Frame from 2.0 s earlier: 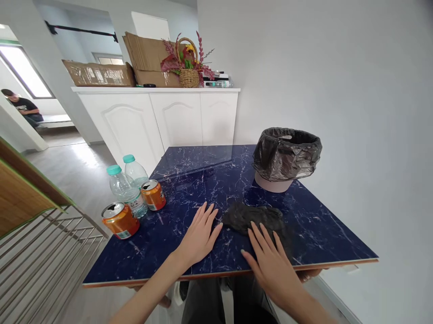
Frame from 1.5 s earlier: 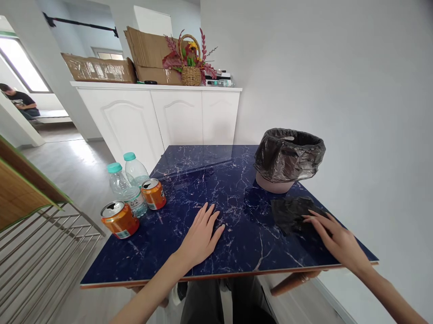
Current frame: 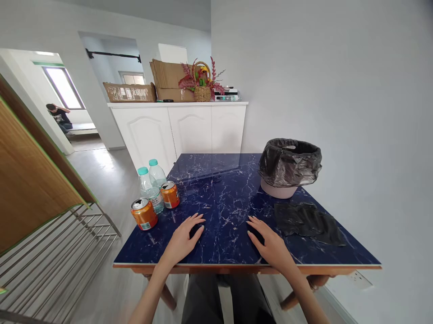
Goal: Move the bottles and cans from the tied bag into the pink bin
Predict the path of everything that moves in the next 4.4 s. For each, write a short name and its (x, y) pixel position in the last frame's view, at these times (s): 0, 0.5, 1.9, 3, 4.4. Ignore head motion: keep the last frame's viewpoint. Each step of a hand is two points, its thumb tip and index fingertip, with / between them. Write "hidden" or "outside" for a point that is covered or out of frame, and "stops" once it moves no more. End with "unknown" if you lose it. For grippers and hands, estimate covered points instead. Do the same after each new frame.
pink bin with dark rim: (285, 174) (285, 174) (283, 173) (240, 187) (237, 187)
black trash bag liner: (290, 162) (290, 162) (285, 162) (240, 177) (238, 178)
left hand: (203, 228)/(206, 222) (204, 227)/(206, 222) (201, 224)/(204, 218) (200, 224)/(203, 218) (164, 160)/(159, 158)
right hand: (249, 233)/(246, 222) (252, 232)/(246, 222) (289, 161)/(300, 145) (252, 177)/(260, 171) (260, 225)/(259, 225)

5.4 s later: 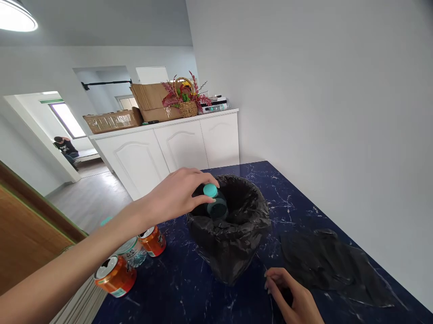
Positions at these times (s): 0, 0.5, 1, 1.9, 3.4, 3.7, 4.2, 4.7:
clear bottle with teal cap: (216, 203) (210, 213) hidden hidden hidden hidden hidden hidden
clear bottle with teal cap: (130, 249) (130, 249) (130, 249) (166, 185) hidden hidden hidden hidden
orange soda can: (153, 240) (153, 240) (153, 240) (153, 240) (154, 242) (152, 214) (224, 201) (228, 214)
left hand: (217, 197)/(217, 188) (211, 211)/(214, 208) (143, 199)/(142, 193) (129, 183)/(126, 161) (153, 242)/(158, 226) (152, 216)/(151, 205) (218, 208)/(218, 185) (176, 199)/(178, 187)

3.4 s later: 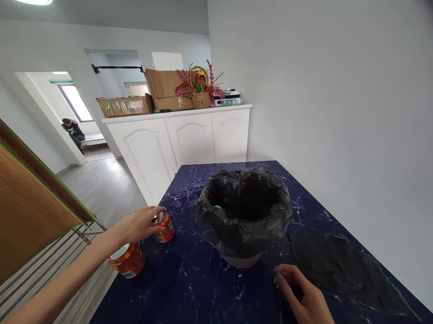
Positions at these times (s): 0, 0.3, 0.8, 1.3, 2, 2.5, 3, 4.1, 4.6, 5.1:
black trash bag liner: (244, 213) (244, 213) (244, 213) (244, 213) (244, 213) (244, 213) (244, 213) (242, 216) (241, 186) (241, 178)
orange soda can: (163, 228) (164, 200) (242, 193) (243, 207) (243, 207) (243, 207) hidden hidden hidden hidden
orange soda can: (128, 260) (128, 260) (128, 260) (128, 260) (128, 259) (195, 184) (245, 199) (245, 205) hidden hidden
left hand: (165, 227)/(168, 212) (167, 201)/(164, 191) (244, 198)/(241, 175) (199, 185)/(197, 174) (130, 260)/(132, 242) (190, 195)/(178, 161) (241, 199)/(235, 183) (193, 188)/(194, 174) (209, 143)/(205, 132) (214, 121)/(205, 116)
right hand: (276, 276)/(273, 273) (276, 276)/(274, 273) (278, 274)/(274, 273) (278, 275)/(273, 273) (277, 276)/(273, 274) (278, 275)/(274, 274) (279, 272)/(274, 273) (289, 190)/(300, 201) (284, 151)/(299, 157) (286, 145)/(297, 141)

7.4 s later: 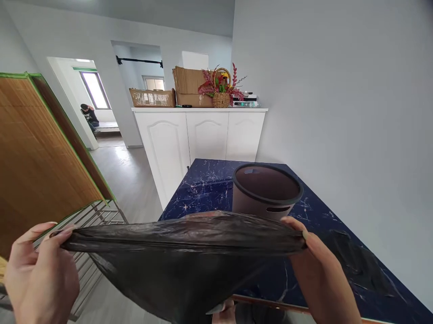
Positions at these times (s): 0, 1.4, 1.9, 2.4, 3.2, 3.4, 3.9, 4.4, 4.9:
black trash bag liner: (186, 263) (207, 279) (204, 279) (213, 274) (218, 275) (220, 277) (230, 282) (227, 278) (228, 283)
left hand: (73, 232)/(59, 224) (190, 283)/(188, 243) (179, 240)/(187, 221) (204, 221)/(213, 211) (227, 269)/(203, 200) (221, 253)/(215, 207) (208, 246)/(208, 263) (213, 257)/(223, 242) (218, 244)/(221, 254)
right hand: (303, 231)/(284, 218) (234, 270)/(237, 283) (229, 237)/(226, 224) (237, 212)/(226, 214) (215, 221)/(195, 227) (217, 221)/(198, 226) (228, 222)/(216, 271) (236, 218)/(237, 254) (232, 228)/(235, 276)

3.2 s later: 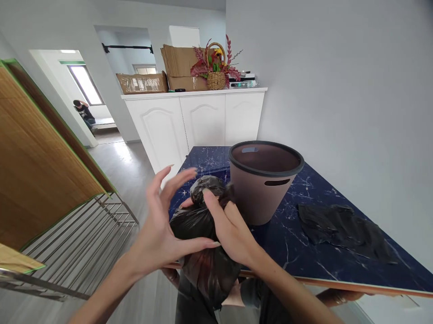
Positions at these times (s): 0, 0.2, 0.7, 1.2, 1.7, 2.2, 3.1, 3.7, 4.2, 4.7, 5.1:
black trash bag liner: (208, 248) (210, 249) (220, 252) (218, 249) (218, 252) (212, 251) (202, 253) (201, 247) (201, 237) (205, 234) (204, 240)
left hand: (218, 241)/(186, 169) (213, 227)/(205, 182) (199, 221)/(199, 238) (203, 231)/(214, 216) (209, 217)/(213, 228) (203, 212)/(200, 204) (209, 202)/(210, 212) (193, 194)/(194, 196) (177, 189)/(173, 191) (174, 197)/(168, 202) (184, 203)/(176, 210)
right hand: (203, 194)/(183, 203) (205, 193)/(186, 201) (215, 191)/(204, 243) (227, 190)/(228, 225) (219, 197)/(225, 246) (222, 209)/(218, 207) (222, 208)/(214, 217) (232, 233)/(228, 239) (240, 245)/(255, 252) (247, 239)/(251, 252) (219, 249)/(211, 242)

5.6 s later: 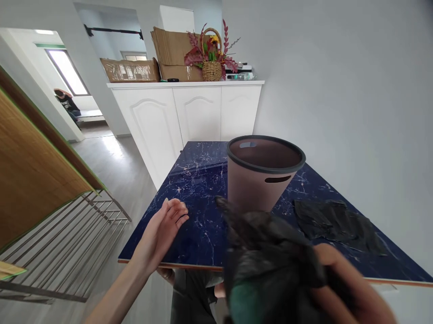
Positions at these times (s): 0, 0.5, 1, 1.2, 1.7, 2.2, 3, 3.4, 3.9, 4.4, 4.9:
black trash bag liner: (305, 214) (388, 189) (324, 165) (322, 164) (323, 170) stops
left hand: (171, 201)/(179, 203) (200, 206)/(198, 214) (199, 210)/(199, 220) stops

